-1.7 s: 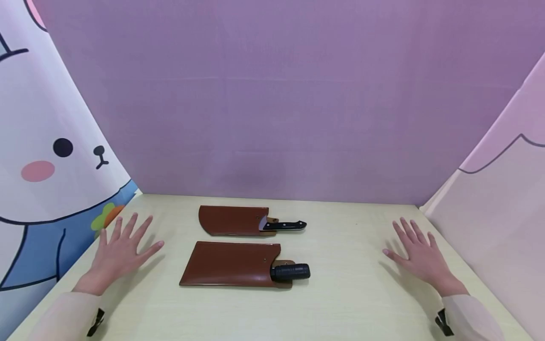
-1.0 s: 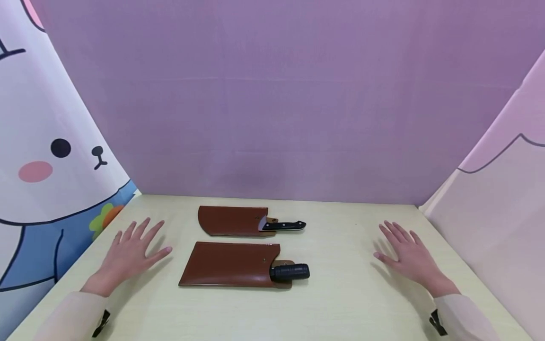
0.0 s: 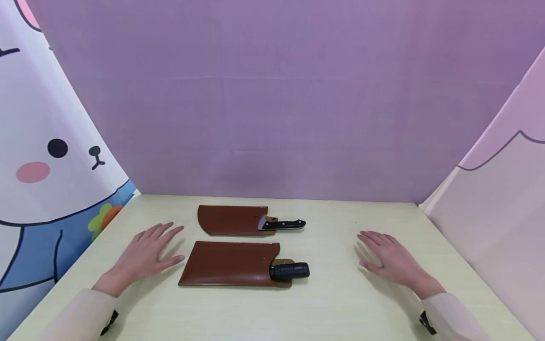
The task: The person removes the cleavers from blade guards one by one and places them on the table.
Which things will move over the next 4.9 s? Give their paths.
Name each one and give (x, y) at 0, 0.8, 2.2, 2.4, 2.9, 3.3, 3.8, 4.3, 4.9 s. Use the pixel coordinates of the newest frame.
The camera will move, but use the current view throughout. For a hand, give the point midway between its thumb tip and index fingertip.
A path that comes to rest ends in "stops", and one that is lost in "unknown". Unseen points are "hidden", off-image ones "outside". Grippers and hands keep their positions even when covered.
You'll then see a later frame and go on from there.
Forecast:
left hand: (181, 244) (197, 249) (229, 260) (231, 261) (235, 263) (236, 266) stops
right hand: (359, 249) (340, 257) (299, 269) (294, 270) (286, 275) (284, 275) stops

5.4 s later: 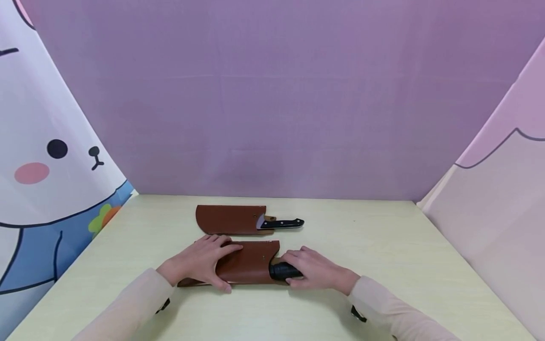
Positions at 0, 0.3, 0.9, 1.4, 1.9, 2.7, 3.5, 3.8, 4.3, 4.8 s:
rectangular brown leather blade guard: (234, 263) (234, 262) (234, 260) (233, 259) (232, 259) (228, 257) (225, 256) stops
black-bladed cleaver: (283, 270) (283, 269) (283, 268) (282, 268) (282, 267) (278, 265) (275, 262) stops
right hand: (281, 275) (282, 273) (283, 273) (282, 272) (283, 271) (287, 270) (293, 270) (296, 270) (298, 271) (300, 271)

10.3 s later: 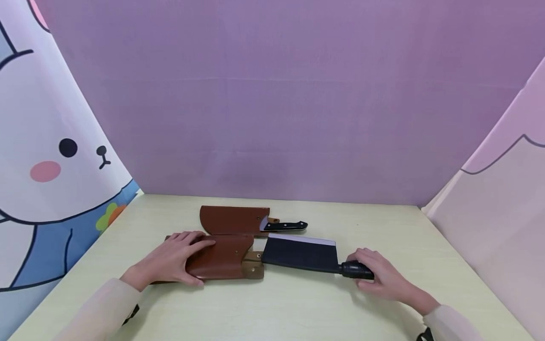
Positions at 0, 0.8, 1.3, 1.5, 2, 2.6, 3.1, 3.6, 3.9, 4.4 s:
rectangular brown leather blade guard: (209, 259) (216, 259) (218, 257) (220, 258) stops
black-bladed cleaver: (318, 258) (329, 260) (335, 261) stops
left hand: (208, 263) (215, 263) (217, 262) stops
right hand: (350, 273) (363, 276) (368, 277) (369, 278) (371, 280) (373, 281) (373, 280) stops

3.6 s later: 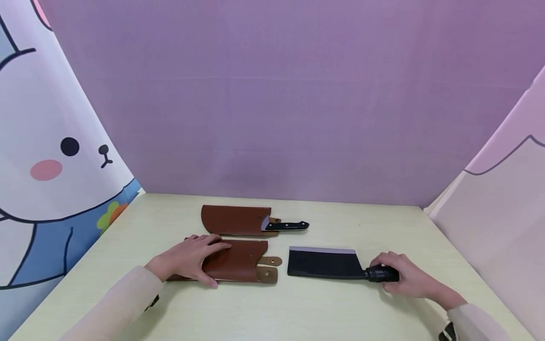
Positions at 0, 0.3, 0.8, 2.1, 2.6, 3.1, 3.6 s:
left hand: (223, 265) (223, 265) (223, 264) (226, 252) (229, 242) (232, 233) (236, 226)
right hand: (376, 278) (375, 277) (373, 278) (360, 257) (339, 249) (322, 240) (309, 231)

